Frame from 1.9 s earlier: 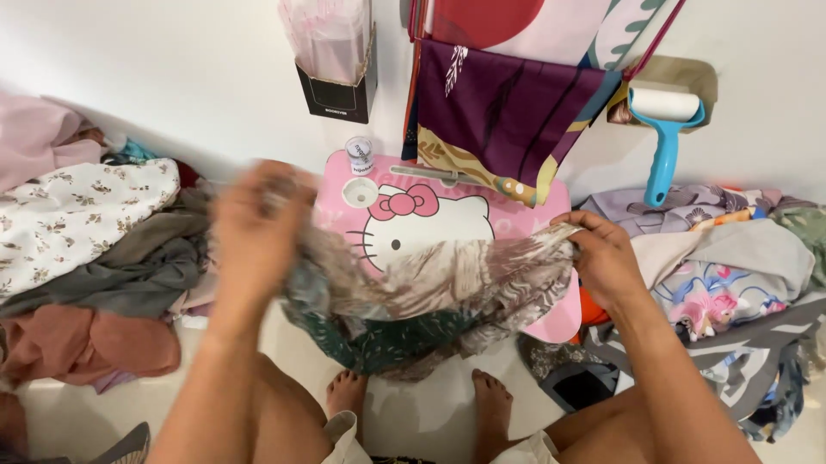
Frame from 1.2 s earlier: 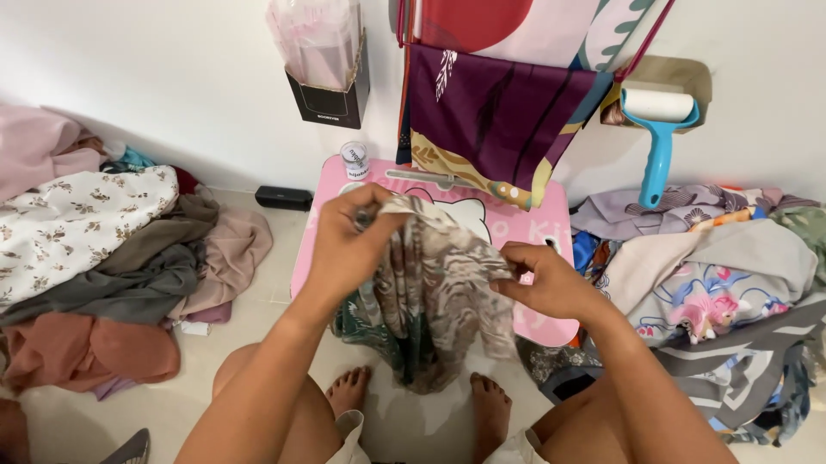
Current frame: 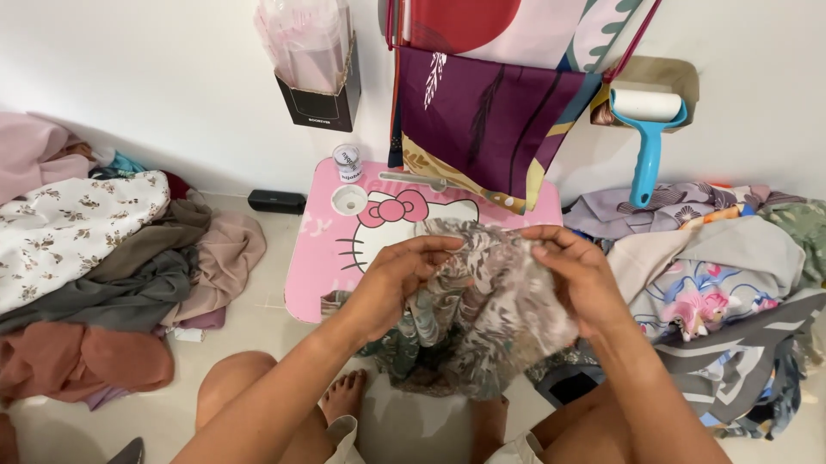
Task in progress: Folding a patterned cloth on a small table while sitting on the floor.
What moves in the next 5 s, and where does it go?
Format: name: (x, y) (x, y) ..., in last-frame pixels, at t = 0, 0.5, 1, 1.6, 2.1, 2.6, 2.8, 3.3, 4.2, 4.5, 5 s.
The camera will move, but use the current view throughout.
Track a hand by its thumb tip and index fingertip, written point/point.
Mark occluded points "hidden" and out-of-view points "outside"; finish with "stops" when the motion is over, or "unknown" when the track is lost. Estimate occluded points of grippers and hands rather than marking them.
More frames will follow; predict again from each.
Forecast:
green and brown patterned scarf: (471, 309) (435, 337) (435, 324) (438, 320) (436, 323) (433, 331) (432, 339) (441, 350) (498, 336) (506, 329) (470, 323)
left hand: (427, 268)/(456, 243) (467, 289)/(469, 283) (455, 269)/(459, 266) (439, 280)/(458, 245) (446, 266)/(460, 251) (441, 269)/(458, 254) (454, 296)/(469, 273) (476, 303)/(456, 306) (392, 335)/(381, 322) (356, 270)/(346, 258) (232, 258)/(222, 266)
right hand: (539, 249)/(528, 234) (475, 272)/(477, 219) (474, 267)/(482, 247) (481, 265)/(480, 248) (482, 269)/(467, 275) (465, 282)/(465, 279) (481, 279)/(483, 272) (484, 290)/(491, 280) (741, 299)/(758, 269) (819, 288)/outside outside

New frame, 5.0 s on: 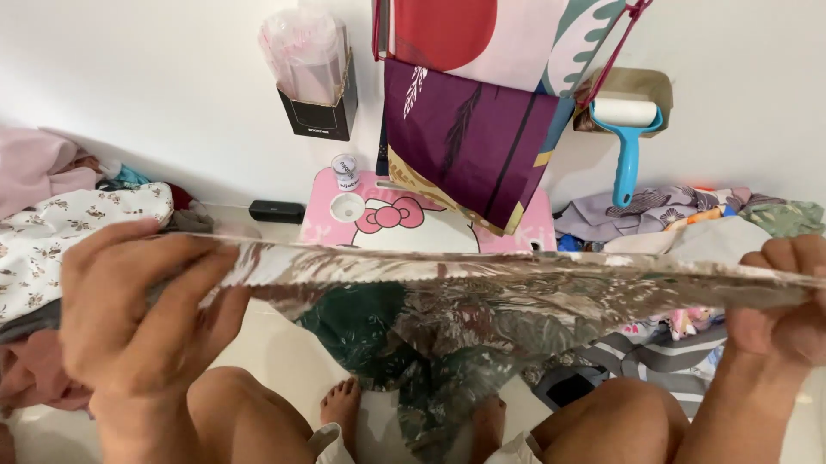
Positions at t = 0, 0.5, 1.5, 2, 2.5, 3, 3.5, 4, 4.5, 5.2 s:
green and brown patterned scarf: (458, 316) (438, 289) (426, 299) (437, 358) (417, 340) (416, 335) (347, 304) (377, 293) (416, 315) (445, 346)
left hand: (235, 253)/(226, 259) (245, 226)/(246, 205) (233, 217)/(236, 206) (474, 310)/(481, 251) (440, 268)/(443, 255) (427, 264)/(427, 251) (184, 185)/(172, 182) (168, 194)/(156, 199) (383, 269)/(371, 236) (449, 300)/(454, 287)
right hand: (823, 293)/outside (659, 244)/(678, 241) (628, 253)/(648, 229) (477, 284)/(480, 261) (449, 307)/(466, 295) (442, 318)/(459, 318) (474, 299)/(472, 293) (512, 280)/(509, 271) (491, 299)/(496, 288) (471, 297)/(465, 298)

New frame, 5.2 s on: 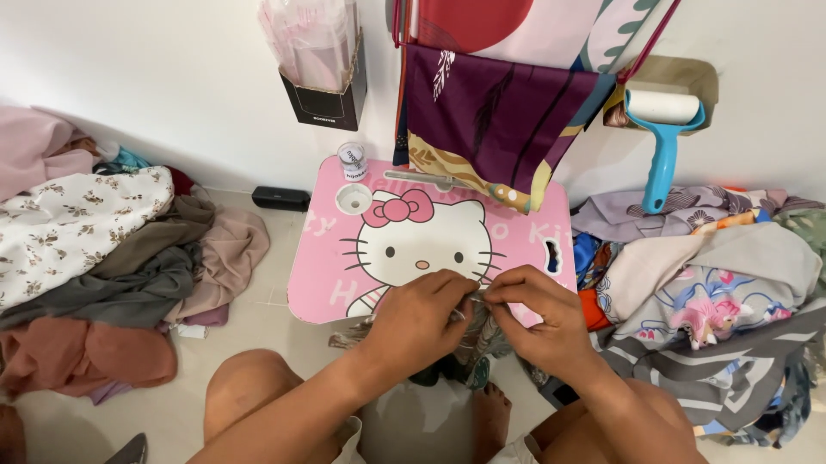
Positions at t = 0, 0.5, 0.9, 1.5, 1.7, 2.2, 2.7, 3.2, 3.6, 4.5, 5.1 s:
green and brown patterned scarf: (462, 351) (453, 346) (421, 343) (419, 327) (424, 324) (418, 320) (421, 304) (420, 297) (428, 301) (448, 368) (436, 346)
left hand: (467, 302)/(472, 288) (459, 290)/(473, 276) (422, 280)/(441, 275) (402, 270)/(419, 266) (394, 265)/(413, 258) (386, 260)/(406, 251) (363, 243)/(379, 234) (358, 245)/(375, 234) (381, 263)/(398, 231) (462, 329)/(461, 313) (434, 307)/(437, 291)
right hand: (491, 299)/(485, 300) (478, 303)/(473, 301) (452, 323)/(459, 328) (481, 318)/(470, 311) (500, 301)/(482, 287) (491, 305)/(483, 294) (502, 292)/(502, 290) (520, 289)/(526, 257) (510, 295)/(515, 289) (479, 336)/(479, 323) (480, 328)/(482, 309)

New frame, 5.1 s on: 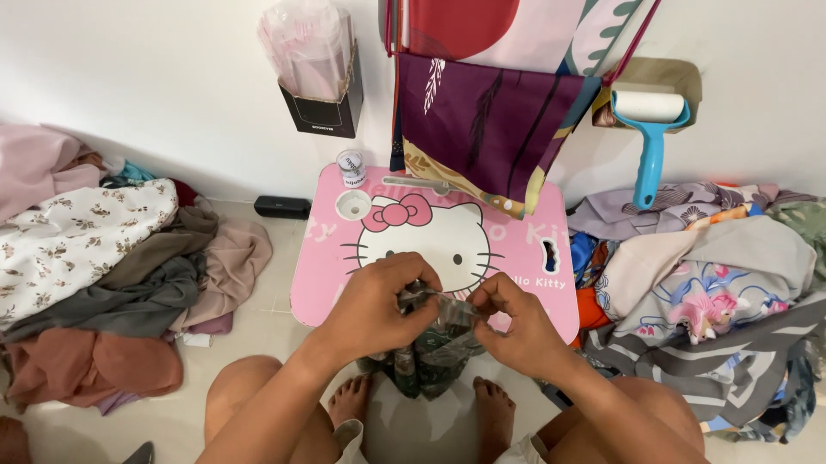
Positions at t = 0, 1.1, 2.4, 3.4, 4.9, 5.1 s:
green and brown patterned scarf: (432, 345) (415, 349) (424, 345) (389, 306) (420, 304) (420, 305)
left hand: (428, 307)/(431, 291) (435, 301)/(437, 295) (443, 291)/(439, 281) (369, 260)/(370, 252) (361, 261)/(358, 252) (361, 261)/(357, 251)
right hand: (476, 327)/(477, 308) (455, 301)/(455, 286) (455, 291)/(458, 290) (497, 286)/(492, 287) (549, 280)/(555, 269) (554, 283)/(559, 269)

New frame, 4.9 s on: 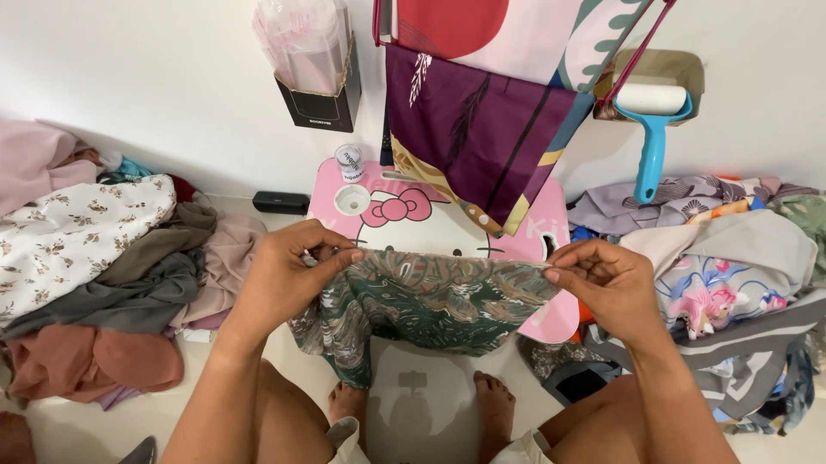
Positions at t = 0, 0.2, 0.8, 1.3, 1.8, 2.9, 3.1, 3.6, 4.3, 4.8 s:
green and brown patterned scarf: (419, 303) (419, 303) (437, 290) (440, 326) (421, 343) (445, 347) (445, 347) (442, 346) (427, 353) (422, 338)
left hand: (359, 259)/(355, 250) (359, 259)/(355, 249) (390, 221)/(390, 218) (372, 212)/(404, 197) (453, 275)/(423, 212) (477, 302)/(486, 293) (477, 301)/(482, 295) (463, 291)/(466, 284) (457, 292)/(464, 292) (427, 282)/(428, 273)
right hand: (552, 278)/(558, 267) (557, 281)/(562, 266) (582, 264)/(587, 258) (473, 273)/(464, 262) (452, 280)/(458, 284) (491, 297)/(486, 304) (490, 299)/(483, 304) (480, 291)/(483, 294) (453, 303)/(470, 296) (472, 294)/(470, 296)

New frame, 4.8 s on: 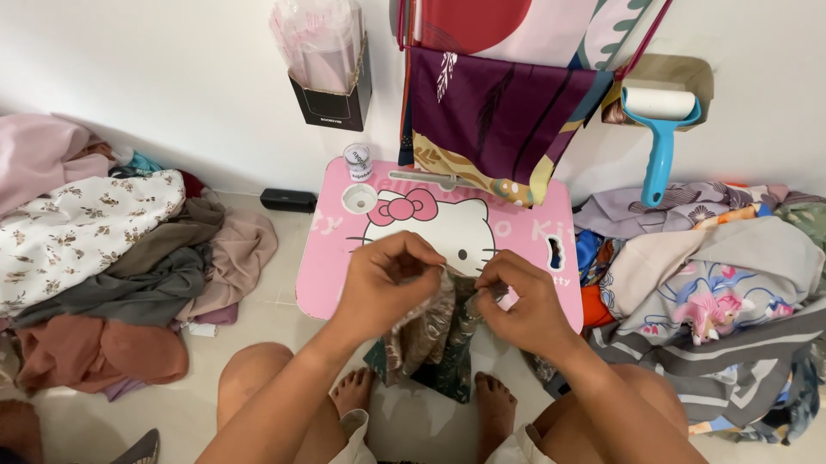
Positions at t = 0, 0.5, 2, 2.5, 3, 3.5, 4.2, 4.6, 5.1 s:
green and brown patterned scarf: (432, 333) (433, 357) (454, 354) (456, 352) (450, 350) (445, 351) (445, 352) (438, 351) (432, 353)
left hand: (438, 277)/(439, 269) (459, 284)/(459, 275) (479, 313)/(481, 308) (478, 312)/(480, 310) (473, 303)/(475, 298) (469, 297)/(478, 289) (475, 302)/(473, 285) (471, 300)/(467, 287) (470, 303)/(467, 290)
right hand: (481, 291)/(479, 292) (444, 303)/(468, 314) (499, 305)/(499, 264) (496, 302)/(496, 266) (491, 294)/(493, 271) (485, 293)/(489, 284) (487, 295)/(486, 275) (472, 323)/(483, 276) (474, 316)/(477, 278)

